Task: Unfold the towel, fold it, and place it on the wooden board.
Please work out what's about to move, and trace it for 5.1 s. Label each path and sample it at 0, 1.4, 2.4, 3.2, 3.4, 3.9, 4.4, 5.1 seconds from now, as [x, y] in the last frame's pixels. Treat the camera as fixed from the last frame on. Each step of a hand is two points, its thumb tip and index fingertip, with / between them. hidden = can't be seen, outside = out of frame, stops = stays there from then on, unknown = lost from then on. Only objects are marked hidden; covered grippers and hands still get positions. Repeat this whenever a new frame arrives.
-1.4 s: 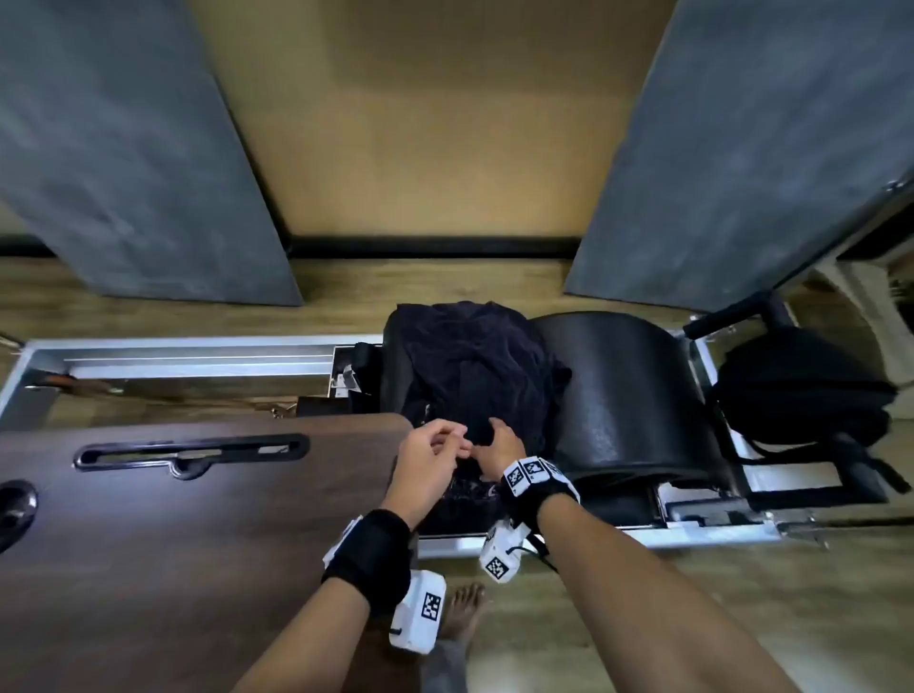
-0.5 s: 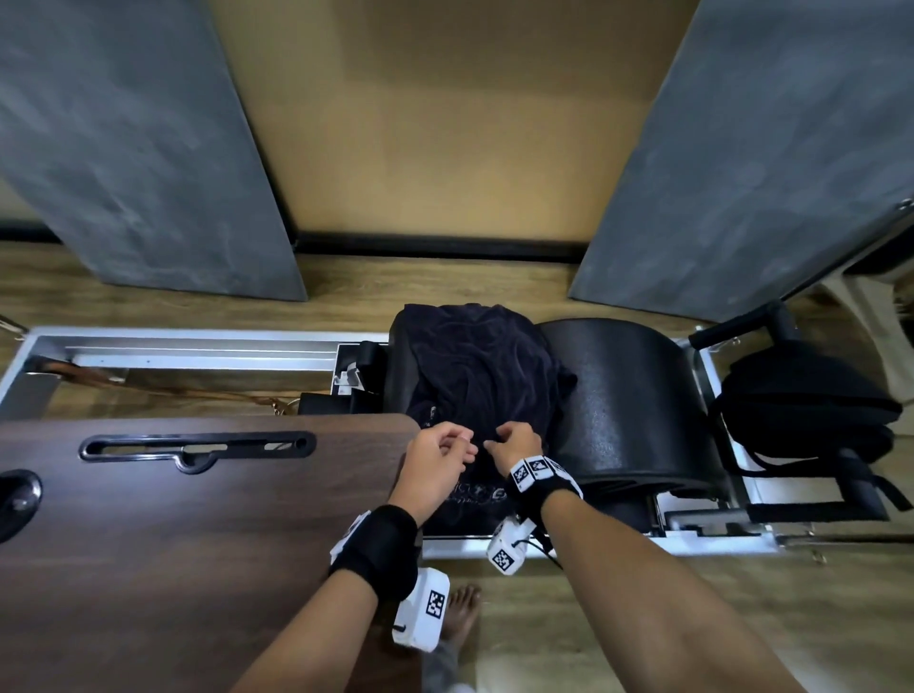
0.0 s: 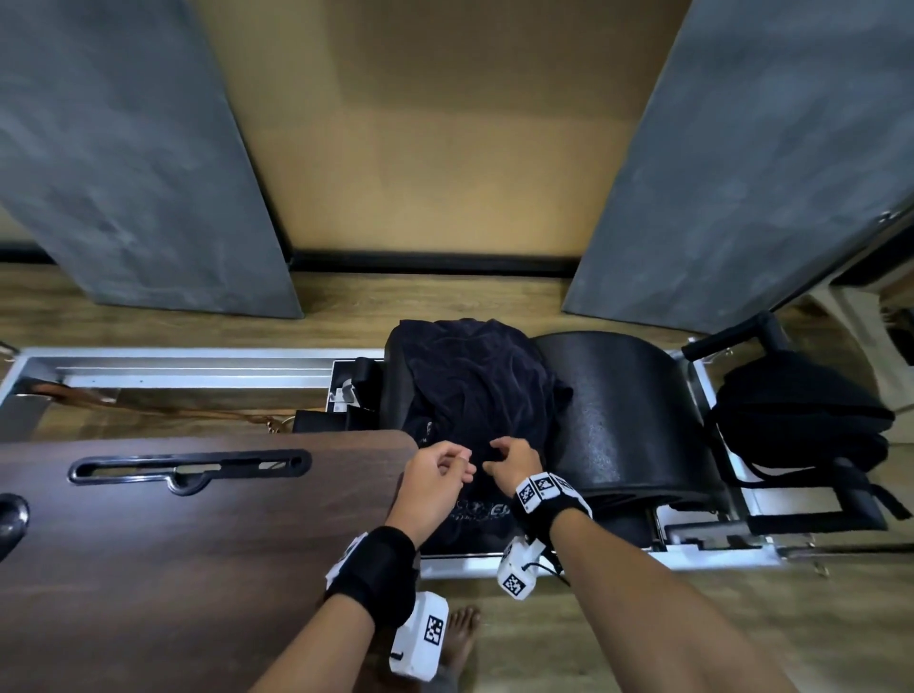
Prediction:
black towel with white logo: [478, 407] [480, 417] [529, 466] outside outside hidden hidden outside
left hand: [464, 452]/[472, 458] [463, 465]/[474, 463] [551, 478]/[547, 441] outside unknown
right hand: [488, 464]/[494, 447] [508, 463]/[502, 465] [571, 415]/[567, 389] outside outside unknown

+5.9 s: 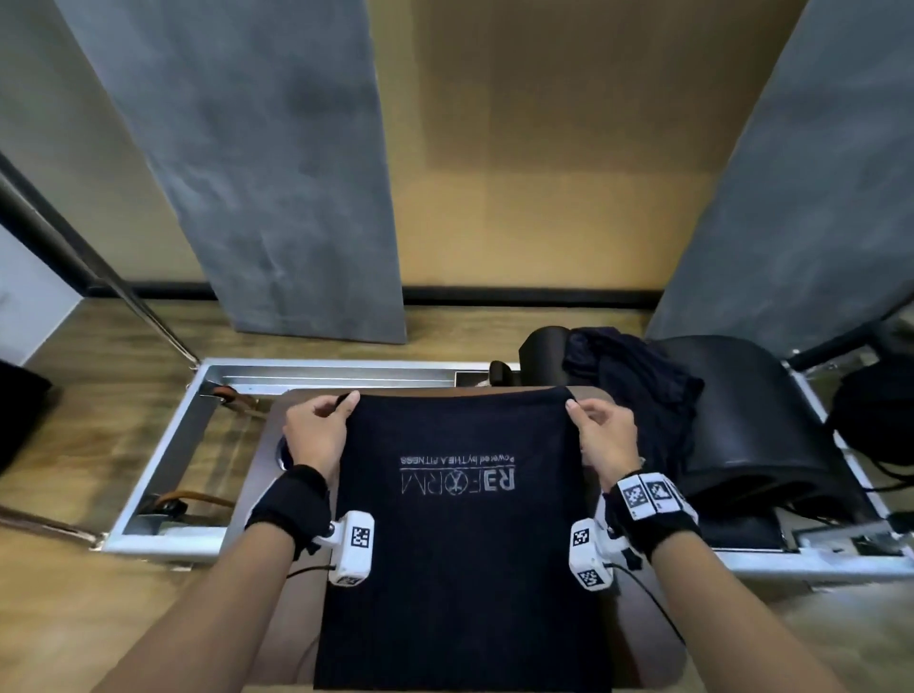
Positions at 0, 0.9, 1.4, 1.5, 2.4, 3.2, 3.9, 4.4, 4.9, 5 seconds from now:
black towel with white logo: [463, 536] [462, 542] [457, 555] [453, 553] [458, 547] [455, 538] [461, 470] [467, 477] [461, 471] [459, 468]
left hand: [356, 395]/[353, 408] [374, 595]/[361, 605] [370, 550]/[362, 558] [385, 493]/[380, 499] [343, 553]/[332, 537] [341, 672]/[346, 659] [352, 405]/[354, 408] [375, 412]/[370, 408] [355, 418]/[358, 416] [349, 410]/[354, 408]
right hand: [568, 402]/[564, 412] [558, 621]/[558, 616] [544, 559]/[549, 568] [524, 494]/[525, 501] [555, 556]/[569, 526] [544, 692]/[540, 656] [561, 410]/[552, 398] [546, 409]/[544, 406] [552, 402]/[557, 399] [559, 394]/[559, 382]

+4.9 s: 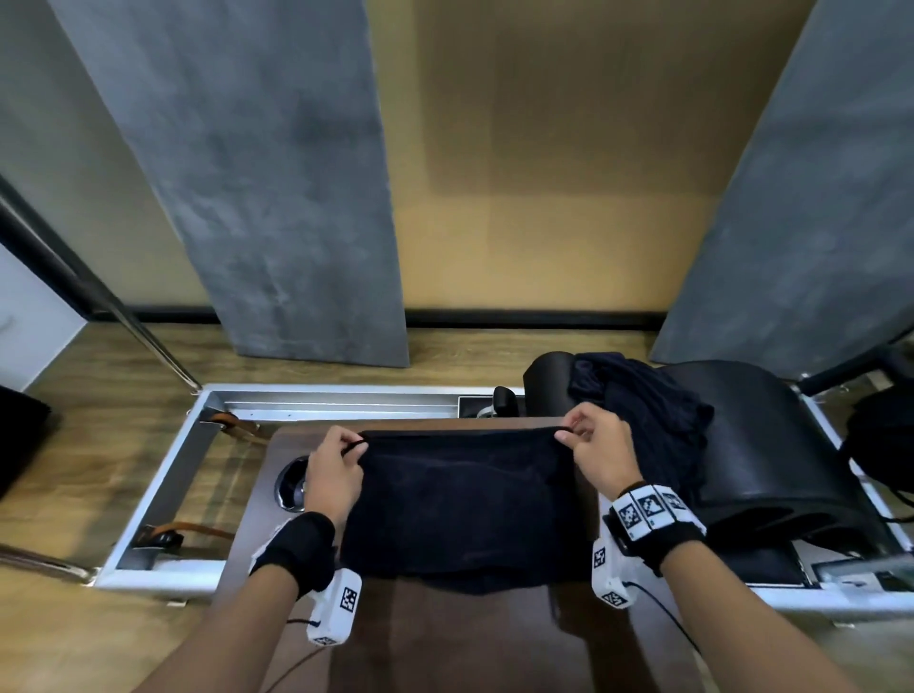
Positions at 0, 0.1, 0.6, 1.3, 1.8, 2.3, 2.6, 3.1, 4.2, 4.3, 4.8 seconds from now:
black towel with white logo: [466, 507] [463, 504] [458, 455] [463, 572] [458, 501] [460, 593] [460, 593] [458, 580] [454, 592] [452, 593] [459, 566]
left hand: [356, 452]/[359, 450] [350, 445]/[355, 442] [288, 426]/[285, 429] [250, 455]/[254, 454] [272, 554]/[289, 554] [349, 611]/[319, 657] [417, 543]/[412, 512] [419, 510]/[400, 468] outside outside [388, 495]/[379, 502]
right hand: [559, 435]/[564, 432] [567, 428]/[566, 416] [633, 415]/[635, 429] [683, 456]/[675, 472] [643, 583]/[634, 582] [608, 631]/[611, 659] [588, 531]/[580, 530] [576, 488]/[567, 465] outside outside [559, 523]/[562, 519]

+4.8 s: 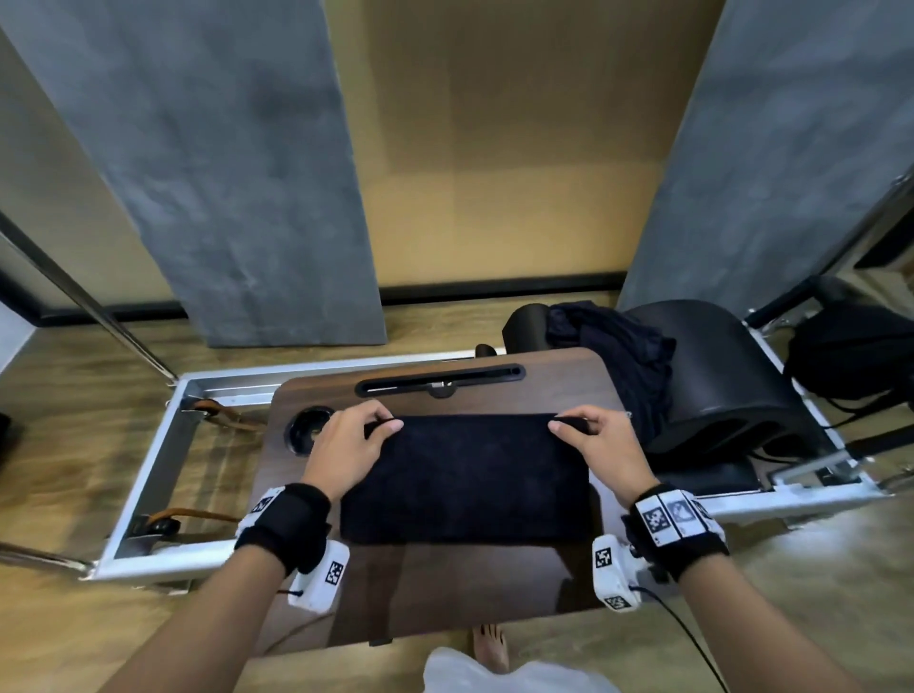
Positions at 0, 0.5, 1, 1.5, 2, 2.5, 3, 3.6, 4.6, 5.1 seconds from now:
black towel with white logo: [468, 479] [471, 473] [452, 476] [448, 479] [447, 470] [448, 472] [446, 465] [447, 458] [446, 444] [446, 448]
left hand: [398, 422]/[390, 430] [460, 459]/[449, 473] [445, 492]/[441, 446] [421, 608]/[424, 573] [398, 535]/[406, 550] [440, 554]/[438, 555] [431, 514]/[427, 530] [422, 505]/[429, 497] [414, 461]/[416, 465] [432, 474]/[422, 447]
right hand: [554, 425]/[556, 423] [545, 433]/[538, 432] [500, 575]/[484, 553] [502, 592]/[488, 562] [498, 560]/[486, 542] [506, 531]/[491, 535] [489, 564]/[470, 537] [490, 495]/[474, 481] [466, 495]/[463, 457] [472, 435]/[469, 434]

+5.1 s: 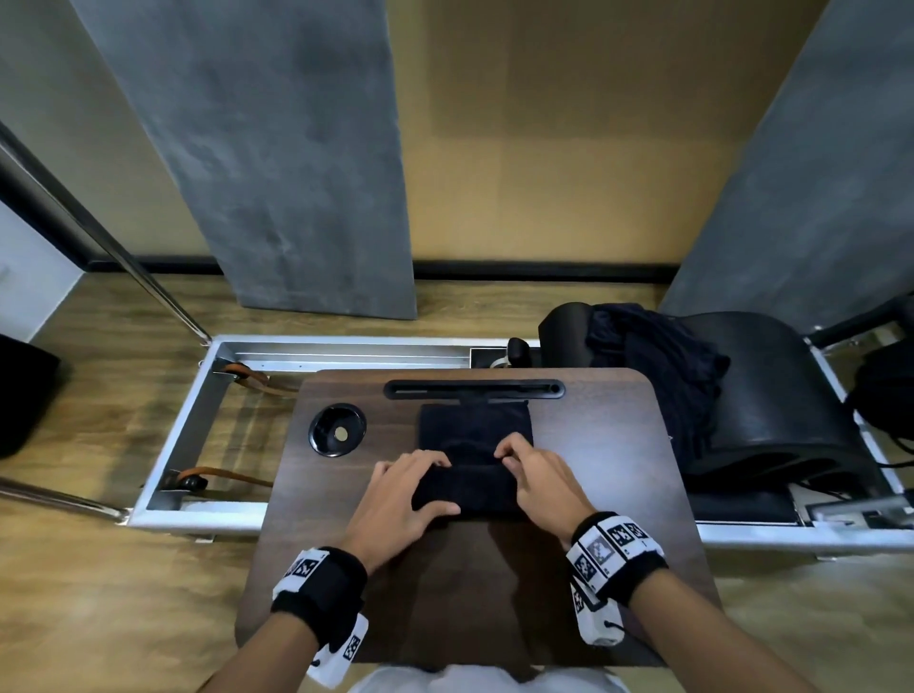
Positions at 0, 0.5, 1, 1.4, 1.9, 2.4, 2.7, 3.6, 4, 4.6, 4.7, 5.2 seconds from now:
black towel with white logo: [473, 464] [471, 459] [474, 443] [485, 431] [447, 422] [374, 412] [360, 410] [358, 410] [349, 411] stops
left hand: [457, 500]/[448, 467] [432, 454]/[428, 438] [438, 419]/[431, 414] [459, 392]/[443, 412] [417, 396]/[389, 393] [332, 383]/[314, 390] [307, 378]/[313, 398] [309, 391]/[311, 397] [308, 394]/[297, 392] [451, 396]/[449, 415] [503, 403]/[500, 420] [705, 399]/[693, 389]
right hand: [503, 459]/[499, 458] [504, 472]/[511, 445] [511, 446]/[530, 425] [517, 429]/[531, 446] [476, 420]/[500, 406] [406, 386]/[426, 388] [400, 394]/[410, 395] [400, 391]/[405, 406] [391, 396]/[407, 397] [494, 406]/[492, 412] [535, 411]/[530, 418] [732, 409]/[722, 411]

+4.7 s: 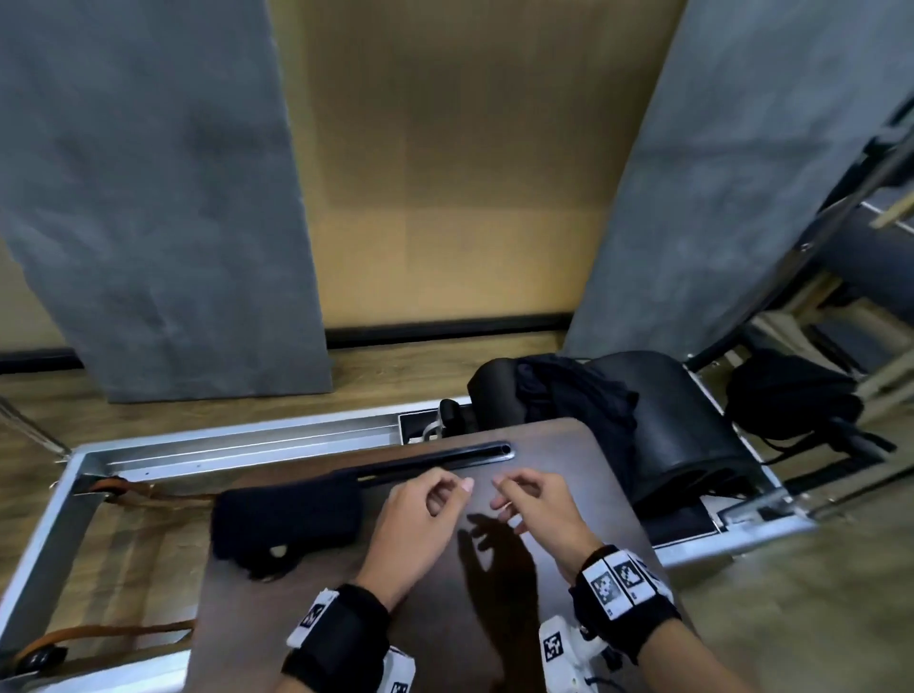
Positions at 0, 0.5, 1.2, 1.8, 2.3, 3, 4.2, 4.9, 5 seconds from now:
black towel with white logo: [586, 404] [586, 404] [610, 410] [701, 431] [863, 659] outside outside outside outside
left hand: [468, 480]/[466, 499] [641, 439]/[628, 430] [645, 430]/[632, 425] [732, 397]/[727, 402] outside outside outside outside outside
right hand: [498, 480]/[494, 489] [659, 442]/[652, 445] [619, 425]/[630, 432] [772, 405]/[750, 373] outside outside outside outside [853, 638]/[836, 655]

